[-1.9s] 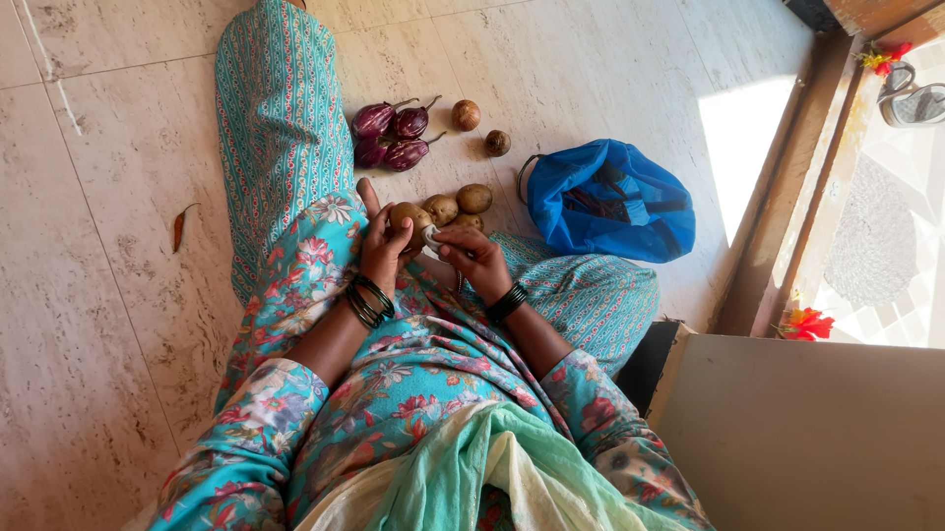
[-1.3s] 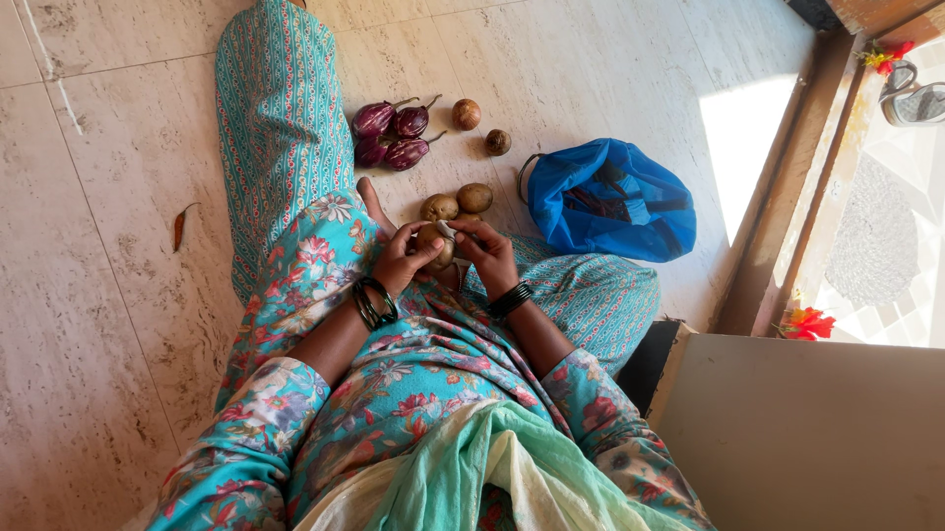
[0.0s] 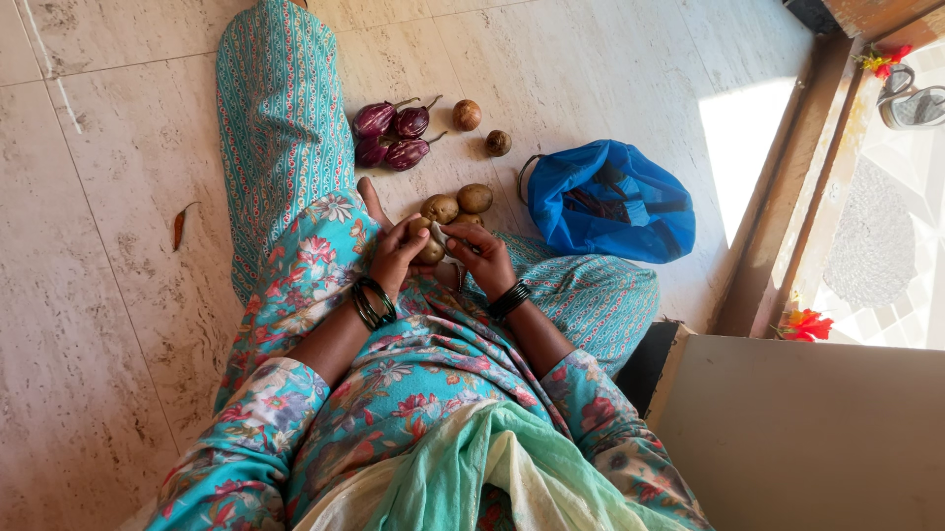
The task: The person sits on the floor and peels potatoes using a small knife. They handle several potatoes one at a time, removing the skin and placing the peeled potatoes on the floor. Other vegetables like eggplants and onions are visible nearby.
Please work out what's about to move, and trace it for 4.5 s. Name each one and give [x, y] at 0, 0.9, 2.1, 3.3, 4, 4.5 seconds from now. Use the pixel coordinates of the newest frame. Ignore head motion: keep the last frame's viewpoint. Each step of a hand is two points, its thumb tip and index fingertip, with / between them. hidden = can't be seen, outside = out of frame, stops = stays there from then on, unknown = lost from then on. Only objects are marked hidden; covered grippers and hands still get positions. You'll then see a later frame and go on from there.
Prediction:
left hand: [422, 230]/[421, 215] [419, 228]/[421, 214] [410, 221]/[410, 208] [411, 223]/[411, 215] [414, 230]/[411, 212] [435, 238]/[442, 227]

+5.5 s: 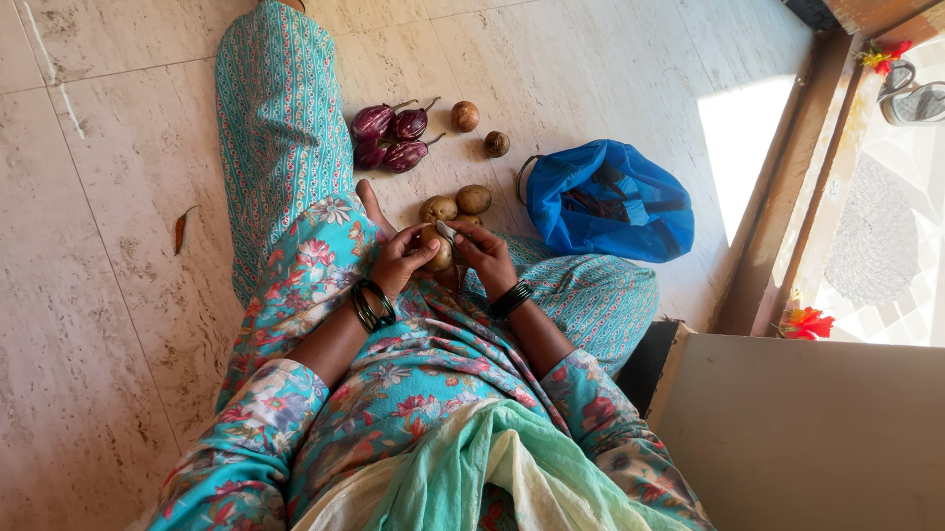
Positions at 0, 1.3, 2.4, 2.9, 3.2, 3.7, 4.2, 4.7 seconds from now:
brown potato: [436, 249] [410, 232] [430, 243] [433, 241] [422, 233] [435, 244] stops
left hand: [433, 245]/[433, 227] [408, 222]/[412, 213] [424, 233]/[428, 224] [429, 235]/[428, 220] [418, 223]/[417, 211] [431, 233]/[430, 222] [434, 244]/[434, 231] [437, 244]/[432, 230]

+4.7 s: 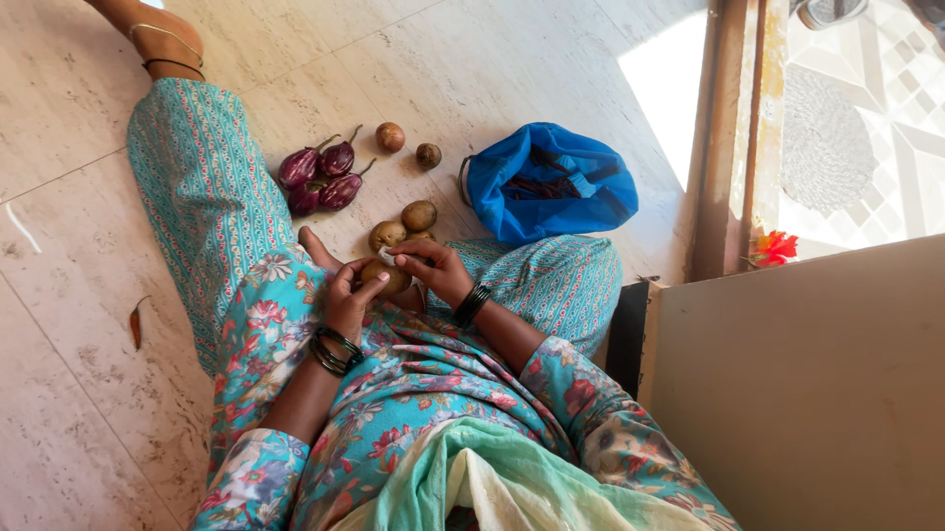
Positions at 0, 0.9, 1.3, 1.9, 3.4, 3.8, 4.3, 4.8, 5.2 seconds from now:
brown potato: [385, 276] [385, 285] [391, 284] [365, 274] [371, 272] [383, 275] [357, 261] [381, 276] [363, 265]
small whitish knife: [388, 257] [375, 279] [388, 260] [370, 265] [371, 264] [392, 255] [365, 273] [389, 259] [378, 260]
left hand: [382, 275]/[377, 262] [398, 292]/[390, 269] [397, 292]/[382, 264] [363, 268]/[358, 263] [369, 270]/[370, 255] [380, 280]/[377, 259] [348, 261]/[349, 246] [371, 270]/[377, 256] [353, 264]/[352, 245]
right hand: [399, 261]/[392, 252] [386, 281]/[377, 271] [400, 256]/[391, 253] [385, 277]/[374, 261] [383, 275]/[374, 259] [401, 257]/[392, 248] [382, 280]/[367, 268] [396, 262]/[390, 248] [386, 273]/[384, 253]

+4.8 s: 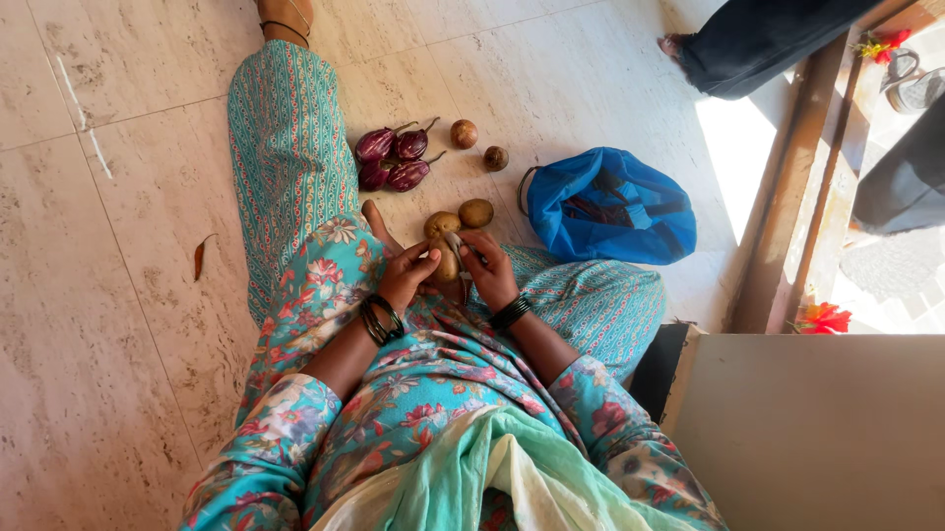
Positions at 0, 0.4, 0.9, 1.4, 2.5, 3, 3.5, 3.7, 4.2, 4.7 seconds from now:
brown potato: [442, 261] [427, 247] [432, 260] [439, 264] [419, 254] [434, 258] [516, 252] [509, 251] [373, 272] [364, 273]
small whitish knife: [455, 246] [444, 244] [436, 252] [445, 241] [437, 247] [452, 250] [541, 246] [531, 249] [386, 262] [376, 262]
left hand: [436, 253]/[440, 242] [421, 244]/[419, 227] [420, 243]/[434, 250] [438, 258]/[434, 243] [419, 246]/[410, 231] [434, 254]/[427, 243] [514, 252]/[505, 234] [508, 250]/[499, 233] [380, 263]/[374, 255] [369, 267]/[355, 253]
right hand: [461, 250]/[457, 236] [449, 259]/[451, 239] [446, 267]/[440, 251] [451, 251]/[444, 234] [446, 258]/[440, 240] [459, 258]/[453, 242] [547, 250]/[542, 242] [539, 255]/[537, 241] [397, 276]/[393, 260] [383, 268]/[378, 253]

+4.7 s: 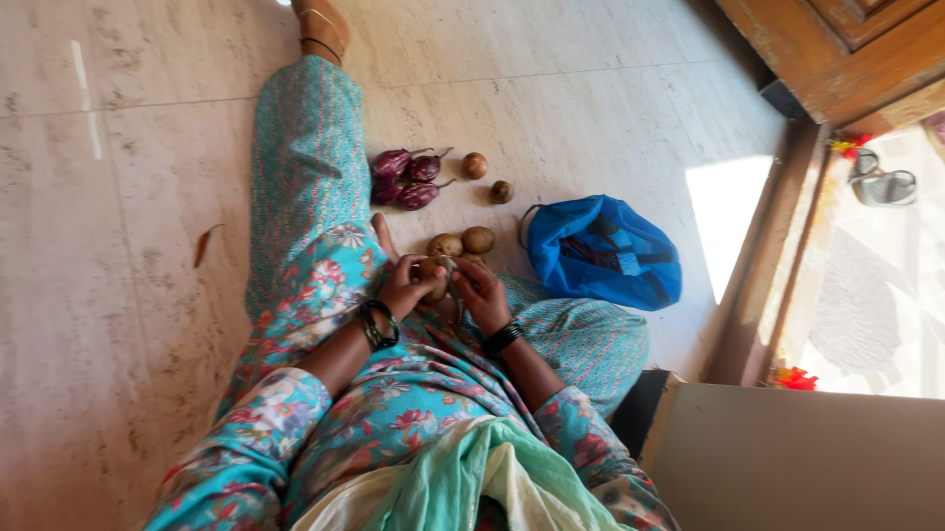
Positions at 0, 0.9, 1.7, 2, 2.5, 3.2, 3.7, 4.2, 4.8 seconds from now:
brown potato: [433, 279] [480, 275] [484, 281] [485, 282] [483, 281] [475, 270] [486, 274] [472, 265] [489, 284]
small whitish knife: [449, 268] [494, 263] [500, 277] [499, 279] [499, 277] [491, 273] [497, 268] [485, 270] [500, 265]
left hand: [440, 274]/[427, 259] [479, 264]/[481, 259] [487, 277]/[481, 253] [488, 280]/[480, 255] [487, 279]/[480, 255] [474, 265]/[472, 252] [481, 272]/[480, 255] [469, 259]/[468, 246] [484, 276]/[487, 260]
right hand: [455, 275]/[452, 260] [498, 269]/[495, 256] [504, 281]/[504, 268] [504, 283]/[503, 270] [504, 282]/[504, 268] [495, 284]/[497, 267] [498, 273]/[497, 259] [489, 281]/[491, 266] [501, 268]/[500, 267]

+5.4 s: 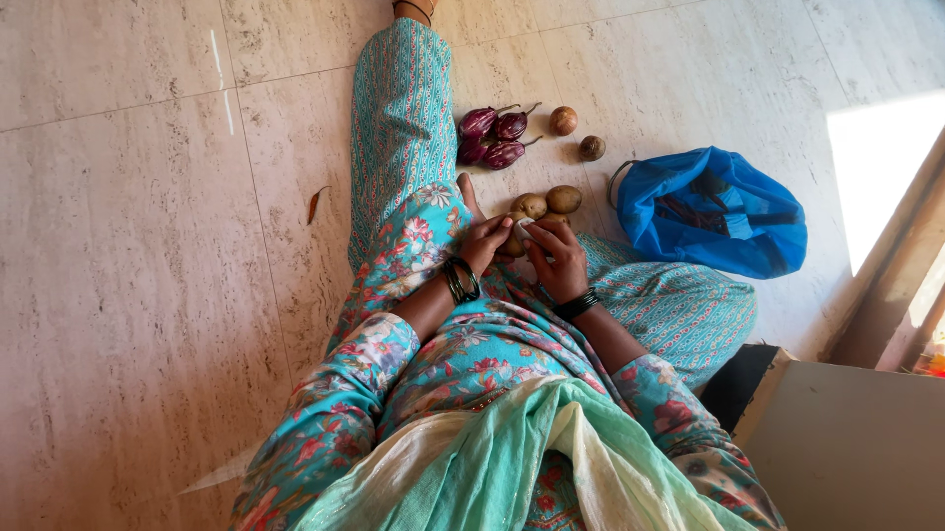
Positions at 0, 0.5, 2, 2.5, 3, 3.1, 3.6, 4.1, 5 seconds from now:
left hand: [507, 219]/[517, 215] [503, 221]/[511, 212] [492, 214]/[505, 215] [522, 234]/[528, 229] [496, 218]/[501, 213] [498, 219]/[507, 222] [521, 236]/[518, 225] [497, 215]/[498, 209] [526, 261]/[514, 206]
right hand: [526, 241]/[527, 225] [534, 235]/[532, 221] [518, 247]/[512, 226] [543, 229]/[537, 219] [521, 248]/[517, 230] [520, 250]/[516, 232] [541, 231]/[535, 219] [527, 245]/[524, 228] [520, 250]/[515, 240]

